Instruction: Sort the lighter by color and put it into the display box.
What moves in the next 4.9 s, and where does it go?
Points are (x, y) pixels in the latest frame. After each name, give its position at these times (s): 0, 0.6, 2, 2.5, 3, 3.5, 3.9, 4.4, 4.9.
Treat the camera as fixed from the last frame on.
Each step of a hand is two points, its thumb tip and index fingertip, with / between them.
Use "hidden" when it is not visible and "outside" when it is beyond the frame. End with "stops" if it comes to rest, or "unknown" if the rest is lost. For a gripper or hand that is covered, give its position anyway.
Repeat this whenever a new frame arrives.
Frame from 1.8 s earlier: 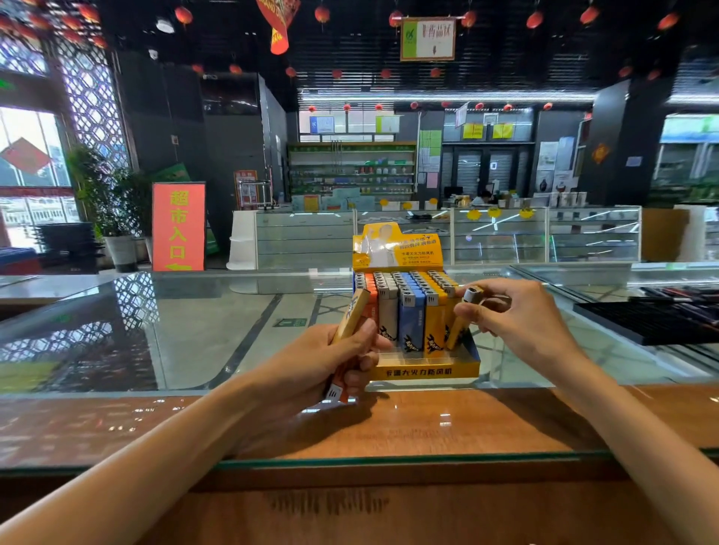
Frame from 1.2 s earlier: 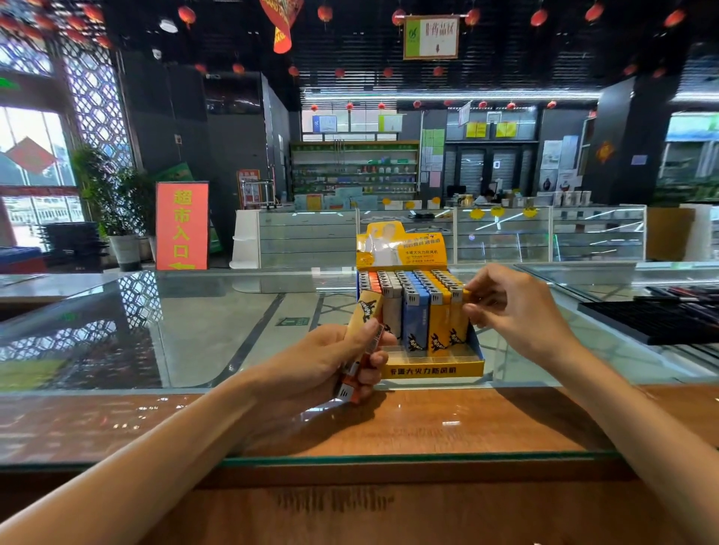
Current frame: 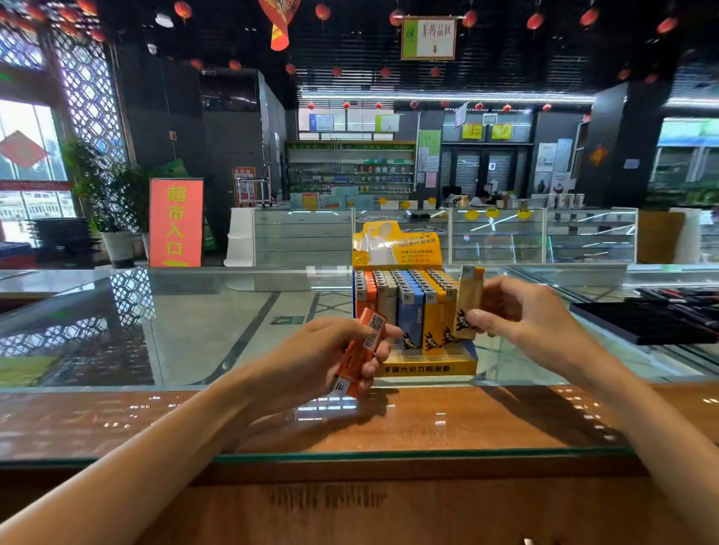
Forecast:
gold lighter: (469, 301) (455, 319) hidden hidden hidden hidden (457, 319) (454, 323) (354, 320)
orange lighter: (358, 354) (360, 356) (398, 315) (382, 323) (373, 317) (364, 320) (365, 321) (366, 323) (268, 323)
yellow lighter display box: (412, 307) (412, 307) (412, 307) (412, 307) (412, 307) (412, 307) (412, 307) (407, 308) (315, 307)
left hand: (377, 330)/(404, 335) (370, 329)/(394, 338) (322, 386)/(337, 367) (320, 388)/(335, 368) (319, 389)/(334, 368) (320, 388)/(336, 368) (328, 373)/(336, 352) (391, 364)/(382, 341) (282, 364)/(287, 341)
right hand: (466, 317)/(465, 301) (455, 316)/(459, 289) (382, 309)/(386, 284) (365, 320)/(362, 280) (373, 301)/(373, 283) (363, 307)/(357, 284) (478, 294)/(484, 267) (440, 363)/(426, 323) (332, 366)/(333, 330)

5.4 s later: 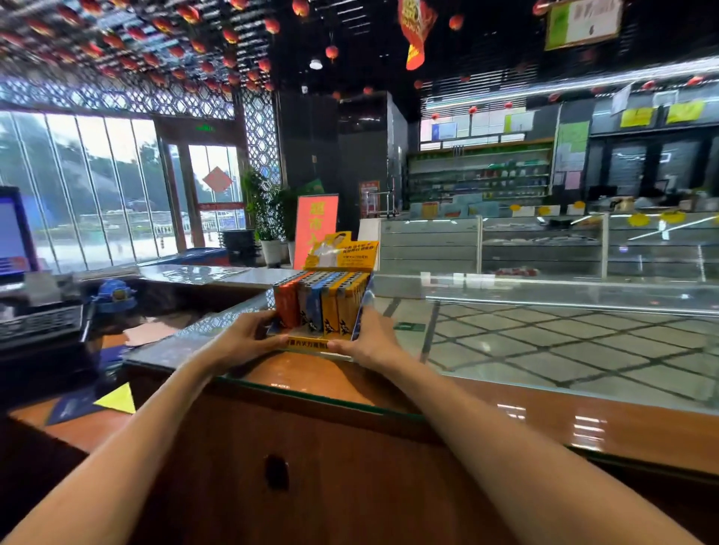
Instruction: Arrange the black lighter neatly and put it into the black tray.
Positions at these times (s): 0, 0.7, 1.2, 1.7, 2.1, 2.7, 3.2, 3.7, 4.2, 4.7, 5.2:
black grid tray: outside outside outside outside outside (647, 367) (665, 366) stops
left hand: (288, 341)/(296, 320) (712, 319)/(703, 303) outside outside outside (621, 367)/(575, 334) outside outside outside outside outside
right hand: (322, 339)/(347, 316) outside outside outside outside outside outside outside outside outside outside

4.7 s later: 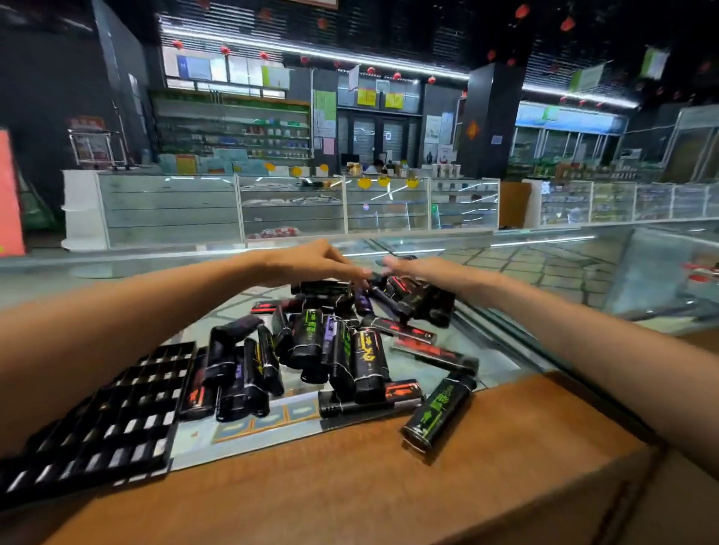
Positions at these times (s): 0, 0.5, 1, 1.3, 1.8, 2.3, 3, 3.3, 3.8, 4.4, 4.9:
pile of black lighters: (331, 348) (346, 342) (348, 341) (347, 344) (361, 342) stops
left hand: (371, 275)/(368, 290) (317, 280)/(324, 279) (317, 300)/(328, 294) (304, 307)/(313, 294) (277, 297)/(272, 286) (299, 305)/(302, 292) (323, 299)/(321, 278) (331, 305)/(306, 310) (339, 305)/(301, 312) (332, 307)/(316, 280) (293, 278)/(282, 273)
right hand: (384, 258)/(376, 273) (379, 259)/(376, 272) (373, 252)/(362, 270) (361, 248)/(350, 274) (199, 538)/(194, 481) (256, 508)/(232, 471) (258, 508)/(234, 471) (258, 506)/(238, 468) (248, 520)/(232, 474) (243, 530)/(230, 475) (243, 530)/(227, 480)

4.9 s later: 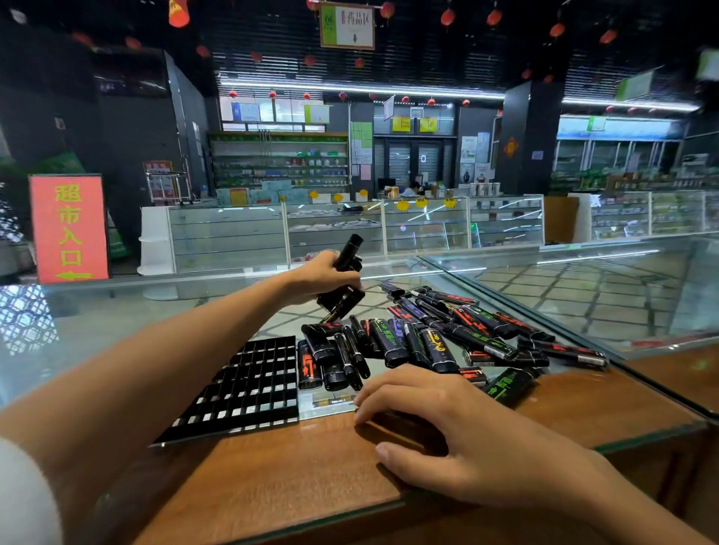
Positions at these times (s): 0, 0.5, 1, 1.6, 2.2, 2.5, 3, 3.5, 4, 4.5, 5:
black grid tray: (238, 389) (238, 389) (238, 389) (238, 389) (238, 389) (238, 389) (238, 389) (221, 389) (194, 397) (208, 393) (208, 393)
black lighter with red print: (340, 292) (312, 295) (288, 298) (172, 351) (175, 325) (192, 320) (208, 294) (277, 290) (275, 283) (168, 308) (162, 333)
black lighter with red print: hidden hidden hidden hidden (156, 325) (132, 321) (135, 327) (175, 343) (151, 336) (127, 329) (128, 322)
black lighter with green print: hidden hidden hidden hidden (133, 354) (110, 346) (111, 351) hidden hidden hidden hidden
black lighter with purple print: (345, 261) (298, 270) (276, 277) (157, 302) (124, 305) (105, 299) (115, 303) (170, 322) (180, 330) (115, 313) (114, 308)
left hand: (362, 287)/(354, 283) (329, 284)/(325, 289) (306, 297)/(305, 290) (201, 338)/(209, 324) (175, 321)/(192, 314) (152, 304)/(157, 311) (156, 319)/(155, 320) (197, 367)/(177, 362) (195, 377)/(184, 359) (140, 356)/(132, 353) (143, 346)/(136, 343)
right hand: (366, 446)/(348, 418) (367, 447)/(347, 418) (366, 447)/(347, 422) (180, 306)/(208, 316) (180, 305)/(179, 303) (201, 304)/(193, 291) (219, 279)/(213, 274) (283, 276)/(277, 274) (282, 269)/(275, 262) (176, 293)/(173, 288) (160, 318)/(163, 317)

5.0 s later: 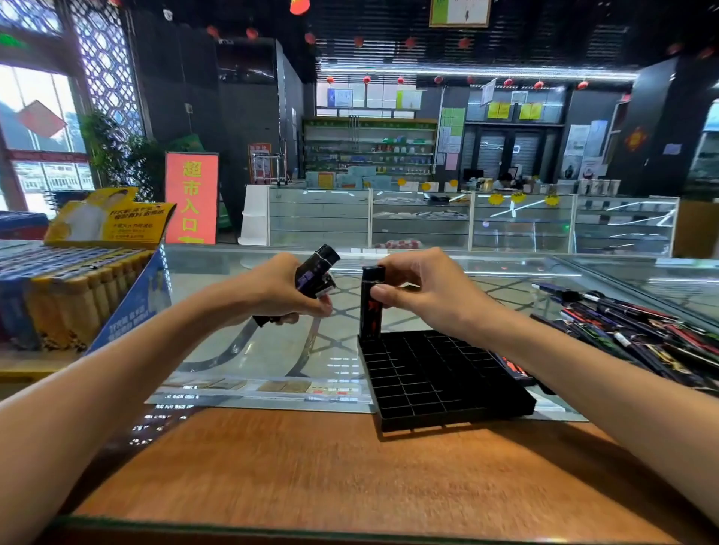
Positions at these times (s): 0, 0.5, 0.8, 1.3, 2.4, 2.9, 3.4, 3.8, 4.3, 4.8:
black lighter with red print: (319, 288) (334, 286) (349, 285) (376, 310) (420, 332) (418, 296) (391, 296) (382, 301) stops
black lighter with green print: hidden (308, 309) (325, 316) (331, 339) (307, 322) (308, 325) (313, 316) (336, 293) (380, 306) (425, 283)
black lighter with purple print: (309, 273) (322, 263) (328, 258) (338, 277) (307, 274) (308, 279) (307, 277) (307, 270) (324, 272) (324, 302)
left hand: (332, 312)/(321, 308) (352, 291)/(358, 300) (359, 289)/(376, 291) (375, 316)/(392, 313) (343, 291)/(353, 299) (345, 294)/(361, 301) (333, 304)/(333, 296) (350, 292)/(361, 286) (356, 308)/(370, 300) (338, 292)/(350, 303)
right hand: (366, 289)/(364, 288) (376, 286)/(383, 293) (383, 287)/(386, 269) (396, 292)/(385, 285) (420, 335)/(418, 318) (423, 293)/(420, 289) (397, 294)/(396, 286) (381, 306)/(386, 296) (385, 316)/(373, 297) (411, 299)/(407, 276)

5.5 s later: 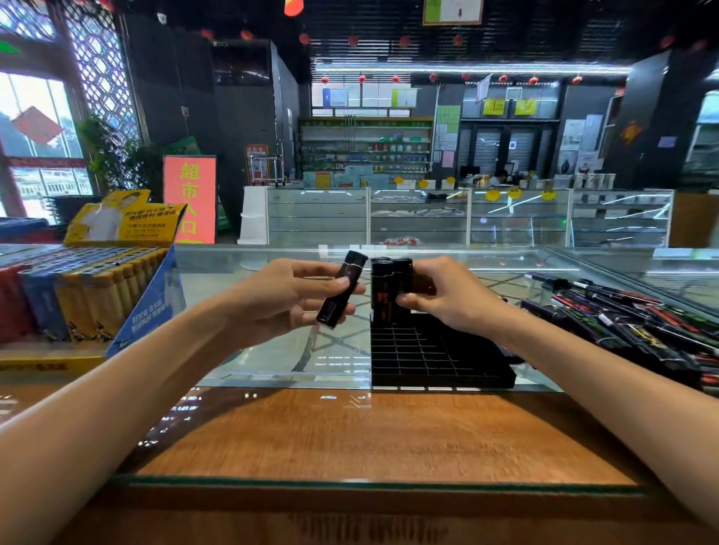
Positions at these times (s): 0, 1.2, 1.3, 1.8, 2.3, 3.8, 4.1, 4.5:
black lighter with purple print: (342, 289) (424, 290) (422, 291) (427, 284) stops
left hand: (347, 289)/(359, 282) (364, 360)/(359, 333) (360, 362)/(361, 333) (347, 343)/(355, 334) (538, 291)/(503, 301) (577, 318)/(527, 324) (582, 313)/(533, 310) (554, 322)/(548, 310)
right hand: (392, 298)/(394, 289) (422, 279)/(430, 273) (418, 281)/(425, 273) (584, 247)/(578, 239) outside outside outside outside

